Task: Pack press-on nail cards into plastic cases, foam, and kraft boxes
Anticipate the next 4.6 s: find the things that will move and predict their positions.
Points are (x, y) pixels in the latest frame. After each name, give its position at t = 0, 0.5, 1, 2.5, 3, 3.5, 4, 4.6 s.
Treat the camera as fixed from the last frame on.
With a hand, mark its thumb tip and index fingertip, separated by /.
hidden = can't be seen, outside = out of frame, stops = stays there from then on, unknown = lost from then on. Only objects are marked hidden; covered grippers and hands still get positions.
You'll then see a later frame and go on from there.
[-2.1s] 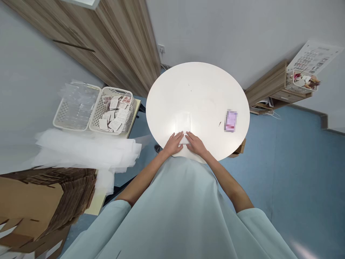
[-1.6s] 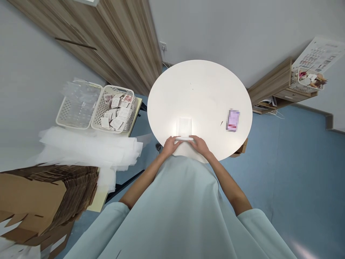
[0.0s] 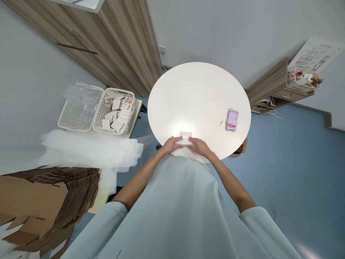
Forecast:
white foam-wrapped nail case: (185, 140) (184, 132) (182, 137) (160, 134) (165, 137) stops
kraft cardboard mailer box: (30, 206) (30, 206) (30, 206) (30, 206) (30, 206) (29, 206) (24, 208) (41, 157)
left hand: (183, 146)/(184, 139) (182, 135)/(180, 134) (178, 136)/(174, 135) (138, 151)/(138, 146) (62, 206)/(62, 201) (51, 206)/(66, 201) (28, 225)/(42, 209) (32, 204)/(36, 191)
right hand: (188, 145)/(187, 140) (190, 130)/(188, 128) (188, 139)/(186, 135) (150, 143)/(154, 138) (87, 195)/(92, 188) (67, 210)/(64, 197) (79, 206)/(76, 196) (53, 169)/(83, 165)

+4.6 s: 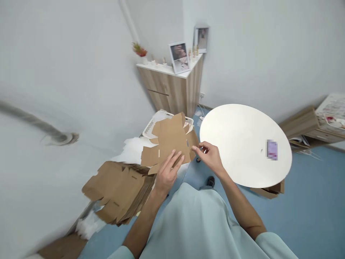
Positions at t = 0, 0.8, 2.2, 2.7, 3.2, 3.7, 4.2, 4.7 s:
kraft cardboard mailer box: (171, 142) (242, 148) (242, 149) (242, 149) (243, 149) (243, 149) (244, 148) (244, 147)
left hand: (172, 167)/(185, 156) (238, 164)/(245, 165) (227, 155)/(229, 146) (229, 152)/(231, 151) stops
right hand: (193, 146)/(195, 150) (256, 159)/(254, 165) (241, 165)/(247, 148) (242, 161)/(246, 149) (242, 161)/(246, 149) (241, 163)/(245, 149) (253, 158)/(256, 152) (257, 160)/(254, 161)

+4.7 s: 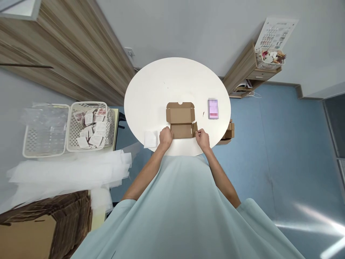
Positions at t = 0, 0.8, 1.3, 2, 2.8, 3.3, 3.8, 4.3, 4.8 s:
white foam-wrapped nail case: (151, 140) (151, 140) (150, 139) (165, 135) (180, 136) (180, 134) (178, 131) (178, 131) hidden
left hand: (169, 132)/(171, 132) (168, 137)/(169, 137) (152, 143)/(144, 142) (161, 136)/(158, 132) (177, 136)/(177, 133) (177, 138)/(178, 131) (168, 128)/(165, 121) (168, 120)/(160, 110) (172, 132)/(164, 119)
right hand: (196, 132)/(195, 133) (193, 134)/(192, 135) (194, 134)/(195, 138) (182, 131)/(183, 121) (186, 135)/(185, 131) (186, 135)/(184, 134) (189, 123)/(191, 118) (187, 116)/(190, 108) (188, 129)/(191, 118)

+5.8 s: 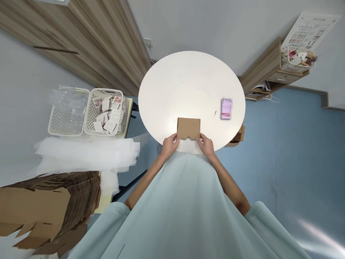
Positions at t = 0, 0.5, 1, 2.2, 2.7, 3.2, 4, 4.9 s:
kraft cardboard mailer box: (189, 129) (188, 128) (189, 129) (190, 133) (190, 134) (190, 138) (207, 168) (256, 143)
left hand: (177, 139)/(180, 133) (177, 137)/(178, 133) (178, 133)/(177, 130) (178, 132)/(176, 131) (179, 140)/(178, 137) (181, 143)/(179, 141) (196, 175)/(193, 168) (249, 149)/(243, 147)
right hand: (198, 139)/(196, 134) (200, 138)/(198, 133) (201, 134)/(198, 132) (201, 133)/(202, 134) (201, 139)/(200, 139) (200, 144)/(199, 143) (219, 181)/(220, 176) (266, 149)/(266, 150)

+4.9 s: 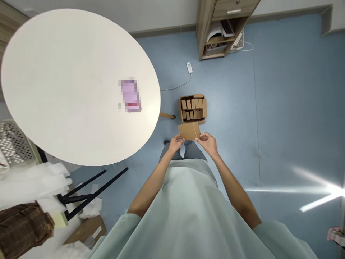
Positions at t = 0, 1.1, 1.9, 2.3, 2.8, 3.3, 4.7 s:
kraft cardboard mailer box: (189, 131) (199, 112) (200, 113) (200, 113) (200, 113) hidden hidden
left hand: (186, 139)/(183, 136) (190, 118)/(189, 118) (188, 118)/(187, 117) (191, 121)/(190, 119) (160, 140)/(163, 133) (64, 208)/(79, 190) outside
right hand: (196, 138)/(199, 138) (199, 118)/(199, 118) (202, 119)/(202, 119) (204, 122)/(203, 121) (189, 133)/(187, 129) (116, 182)/(118, 174) outside

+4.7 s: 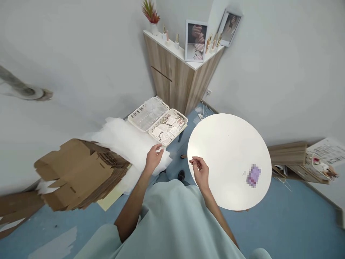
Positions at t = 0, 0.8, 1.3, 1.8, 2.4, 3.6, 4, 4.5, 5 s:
card of pink press-on nails: hidden hidden (184, 141) (215, 159) (220, 167) (210, 158) (208, 160) (209, 163) (214, 165)
left hand: (163, 149)/(163, 145) (156, 131)/(159, 130) (181, 139)/(180, 136) (212, 157)/(209, 155) (220, 170)/(221, 161) (206, 158)/(202, 159) (203, 154)/(201, 159) (210, 155)/(208, 154) (214, 165)/(216, 162)
right hand: (195, 161)/(192, 159) (187, 155)/(185, 154) (194, 150)/(192, 151) (221, 164)/(219, 164) (222, 169)/(221, 168) (217, 160)/(216, 163) (216, 163)/(214, 165) (212, 171)/(212, 171) (216, 172)/(215, 171)

